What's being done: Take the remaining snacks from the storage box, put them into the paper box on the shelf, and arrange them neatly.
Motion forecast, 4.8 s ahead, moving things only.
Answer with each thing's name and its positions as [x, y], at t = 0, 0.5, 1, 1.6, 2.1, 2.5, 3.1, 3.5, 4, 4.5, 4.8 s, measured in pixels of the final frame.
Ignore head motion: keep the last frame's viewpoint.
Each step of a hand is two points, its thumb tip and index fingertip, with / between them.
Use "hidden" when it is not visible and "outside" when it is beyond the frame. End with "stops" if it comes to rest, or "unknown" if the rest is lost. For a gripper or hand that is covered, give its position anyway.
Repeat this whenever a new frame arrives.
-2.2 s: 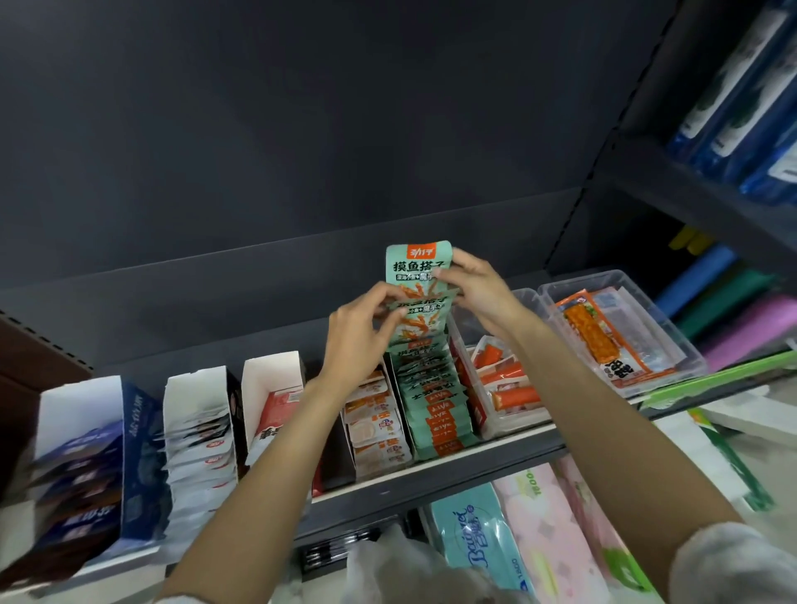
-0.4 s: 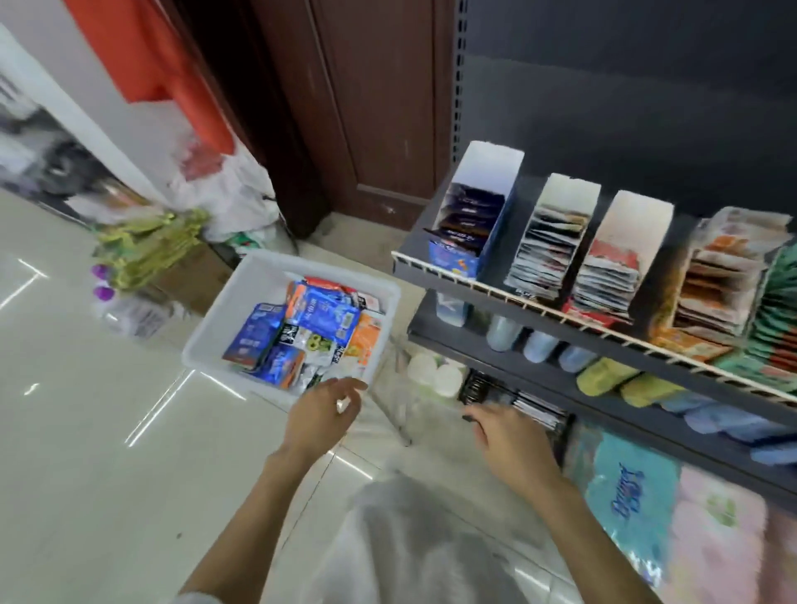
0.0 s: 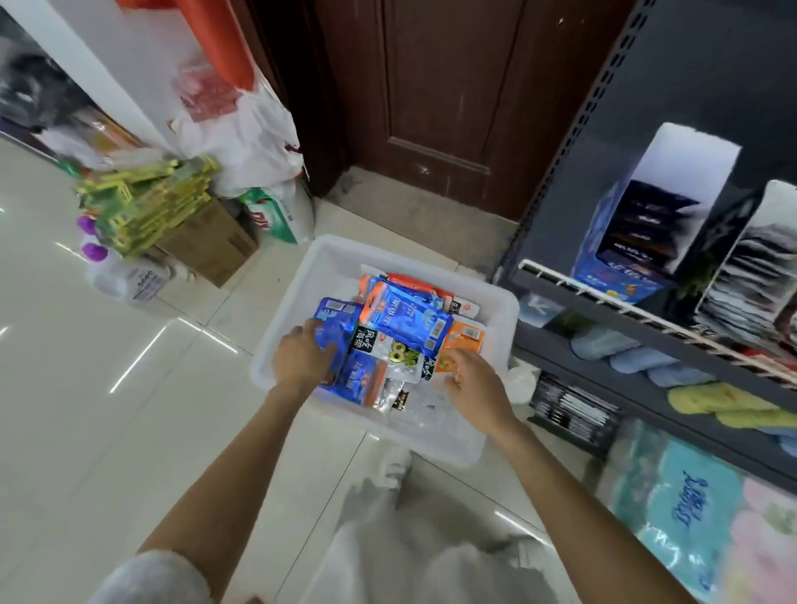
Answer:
blue snack pouch with orange top: [334, 326] [341, 323] [339, 325] [400, 300] [513, 260] [758, 37] [689, 183] hidden hidden hidden hidden
blue snack pouch with orange top: [405, 316] [395, 322] [411, 331] [491, 343] [654, 321] outside outside [684, 163] [703, 166] hidden hidden
left hand: [329, 343]/[318, 323] [350, 352]/[341, 329] [332, 341]/[316, 302] [367, 310]/[382, 292] [477, 258]/[515, 242] [720, 60]/[756, 8] [654, 176]/[682, 163] [649, 182]/[652, 174] [444, 250]/[443, 255] [407, 353]/[407, 304] [403, 366]/[415, 318]
right hand: [446, 374]/[438, 350] [382, 351]/[402, 306] [415, 338]/[419, 336] [506, 338]/[505, 325] [683, 315]/[684, 303] outside outside [729, 146]/[717, 139] [558, 265]/[527, 263] [415, 371]/[452, 328] [424, 390]/[445, 341]

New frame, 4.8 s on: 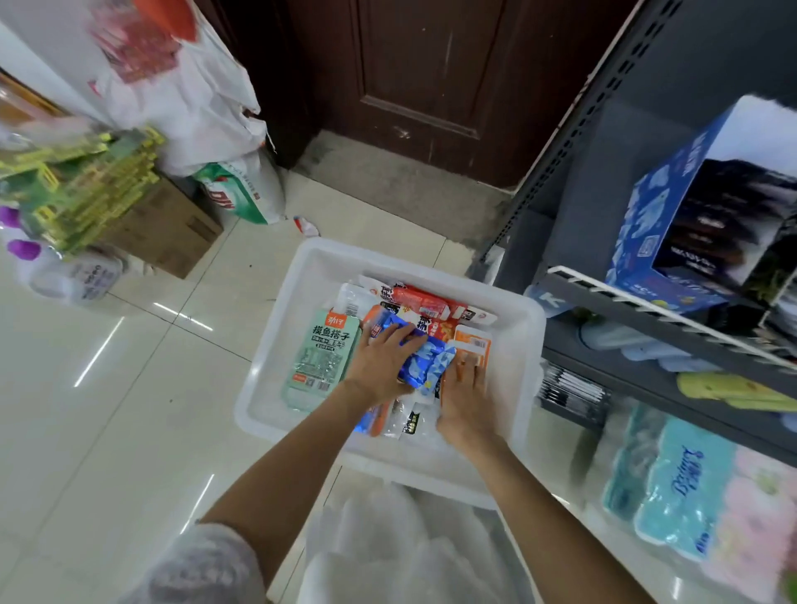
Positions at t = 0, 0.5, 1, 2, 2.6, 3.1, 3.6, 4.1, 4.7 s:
blue snack pouch with orange top: [417, 354] [402, 323] [448, 350] outside [752, 189] [750, 182] stops
orange and white snack packet: [470, 355] [517, 373] [556, 388] outside outside outside outside outside outside
left hand: [414, 383]/[424, 328] [374, 312]/[386, 316] [411, 342]/[443, 332] outside [766, 157]/outside outside outside outside [375, 383]/[356, 350]
right hand: [439, 409]/[458, 352] [540, 396]/[535, 371] [598, 413]/[576, 394] outside outside outside outside outside [483, 378]/[461, 364]

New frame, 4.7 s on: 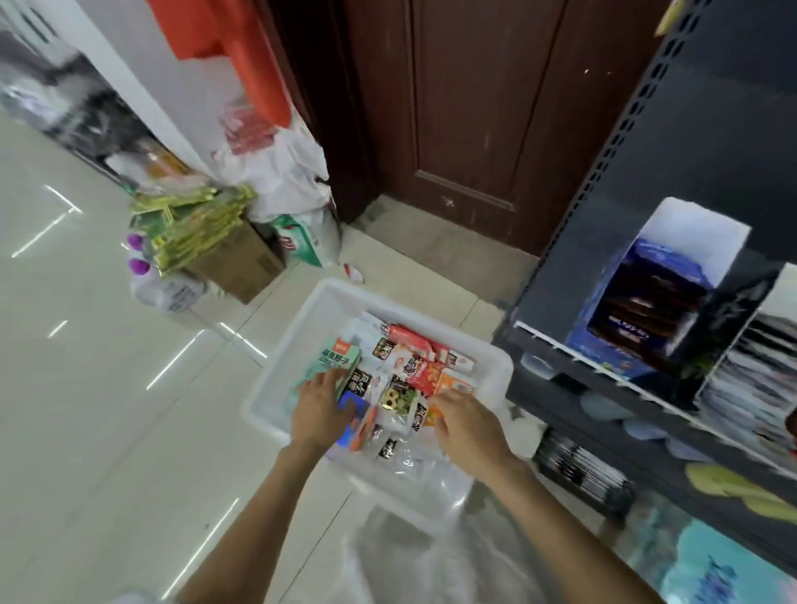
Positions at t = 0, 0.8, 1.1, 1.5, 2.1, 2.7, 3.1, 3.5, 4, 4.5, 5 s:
orange and white snack packet: [448, 392] [426, 394] [410, 401] [438, 410] outside outside outside hidden hidden hidden hidden
mint green fish snack packet: [329, 370] [343, 367] [332, 385] [381, 377] [665, 430] outside outside outside outside outside outside
mint green fish snack packet: hidden hidden [304, 347] [346, 333] [639, 380] outside outside outside outside outside outside
left hand: [351, 399]/[344, 370] [344, 381]/[339, 358] [321, 370]/[317, 360] [363, 359]/[360, 333] [660, 414]/[655, 392] outside outside outside outside outside outside
right hand: [438, 408]/[423, 394] [411, 411]/[424, 384] [418, 405]/[419, 372] [423, 424]/[446, 385] outside outside outside outside unknown

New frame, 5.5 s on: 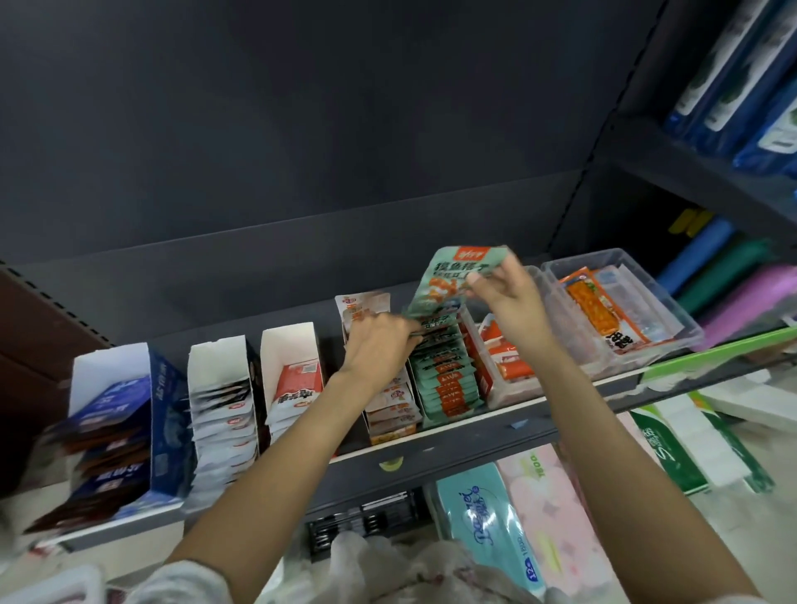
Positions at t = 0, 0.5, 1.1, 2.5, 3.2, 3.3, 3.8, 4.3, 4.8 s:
mint green fish snack packet: [453, 279] [426, 309] [425, 311] hidden hidden hidden hidden hidden hidden
mint green fish snack packet: outside outside outside outside outside outside outside [160, 534] [205, 461]
red and white konjac snack packet: outside outside outside outside outside outside [221, 594] [288, 362] [293, 384]
left hand: [421, 328]/[422, 323] [413, 328]/[421, 321] [288, 392]/[284, 390] outside outside outside outside [161, 522]/[142, 518] [199, 446]/[186, 446]
right hand: [470, 274]/[470, 261] [453, 302]/[448, 303] [395, 379]/[372, 369] outside outside outside [192, 595]/[189, 591] [294, 373]/[299, 366] [313, 410]/[280, 384]

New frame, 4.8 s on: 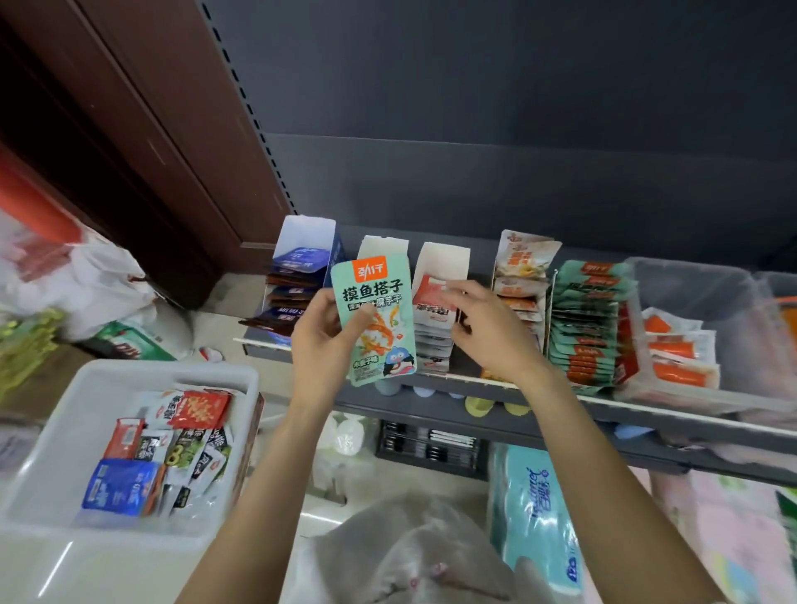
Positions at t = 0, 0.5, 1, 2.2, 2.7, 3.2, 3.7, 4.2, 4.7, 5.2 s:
mint green fish snack packet: [375, 319] [790, 237] [630, 242] [593, 264] stops
red and white konjac snack packet: [124, 438] [124, 438] [124, 438] [124, 438] [124, 438] [138, 436] [134, 432] [92, 429] [175, 386] [335, 271]
red and white konjac snack packet: [189, 408] [189, 408] [189, 408] [189, 408] [189, 408] [183, 428] [194, 423] [159, 414] [256, 401] [448, 337]
red and white konjac snack packet: hidden hidden hidden hidden hidden hidden hidden [145, 416] [240, 393] [417, 328]
left hand: [371, 307]/[362, 303] [589, 259]/[594, 238] [552, 317]/[586, 307] [289, 352]/[292, 353] [100, 466]/[100, 438] [136, 451]/[144, 436] [133, 439]/[127, 419] [91, 406]/[116, 403] [167, 424]/[195, 360] [346, 313]/[328, 265]
right hand: [454, 321]/[433, 289] [794, 265]/outside [658, 240]/[660, 233] [380, 361]/[362, 356] [168, 422]/[168, 399] [185, 433]/[197, 417] [191, 429]/[210, 407] [146, 414]/[177, 404] [250, 405]/[270, 394] [439, 340]/[456, 331]

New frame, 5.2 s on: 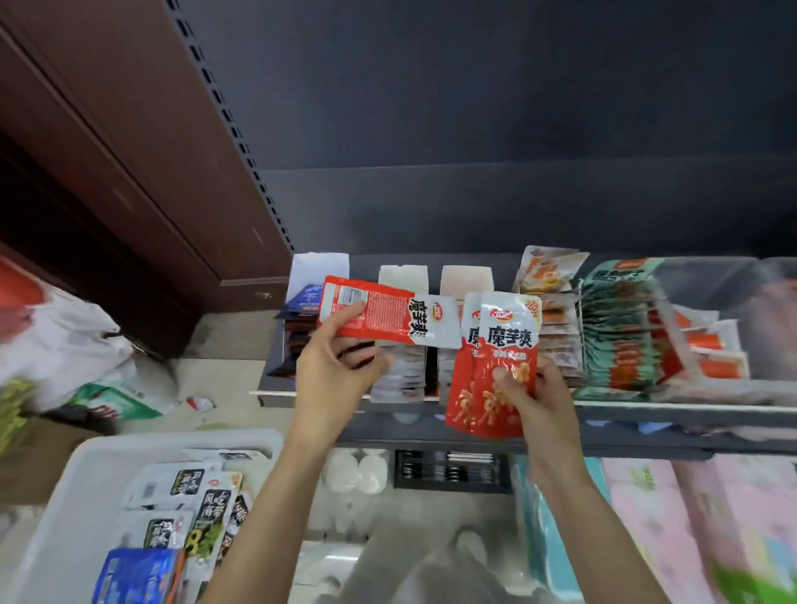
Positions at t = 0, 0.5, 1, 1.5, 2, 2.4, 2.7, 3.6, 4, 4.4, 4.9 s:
red and white konjac snack packet: [389, 314] [500, 290] [503, 258] [475, 282] [491, 294] [491, 294] hidden hidden hidden hidden hidden
red and white konjac snack packet: [504, 365] [591, 315] [559, 257] [534, 269] [550, 257] [575, 213] [485, 262] [399, 339] hidden hidden hidden
red and white konjac snack packet: [466, 359] [545, 309] [527, 251] [495, 274] [497, 266] [470, 288] [467, 315] hidden hidden hidden hidden
white seaweed snack packet: [209, 521] [209, 521] [209, 521] [209, 521] [209, 521] [209, 521] [209, 521] [209, 521] [209, 521] [218, 516] [246, 507]
left hand: [394, 354]/[368, 306] [492, 311]/[475, 294] [476, 283]/[480, 285] [466, 281]/[463, 273] [486, 249]/[478, 218] [455, 302]/[453, 298] [440, 332]/[463, 316] [233, 437]/[238, 424] [127, 556]/[139, 516] [152, 584]/[160, 528] [162, 531]/[168, 497]
right hand: [493, 370]/[508, 357] [580, 317]/[591, 308] [550, 259]/[540, 253] [520, 280]/[532, 267] [534, 263]/[533, 247] [566, 238]/[559, 231] [494, 271]/[496, 263] [279, 411]/[275, 401] [186, 528]/[192, 492] [195, 533]/[238, 471] [234, 519]/[246, 499]

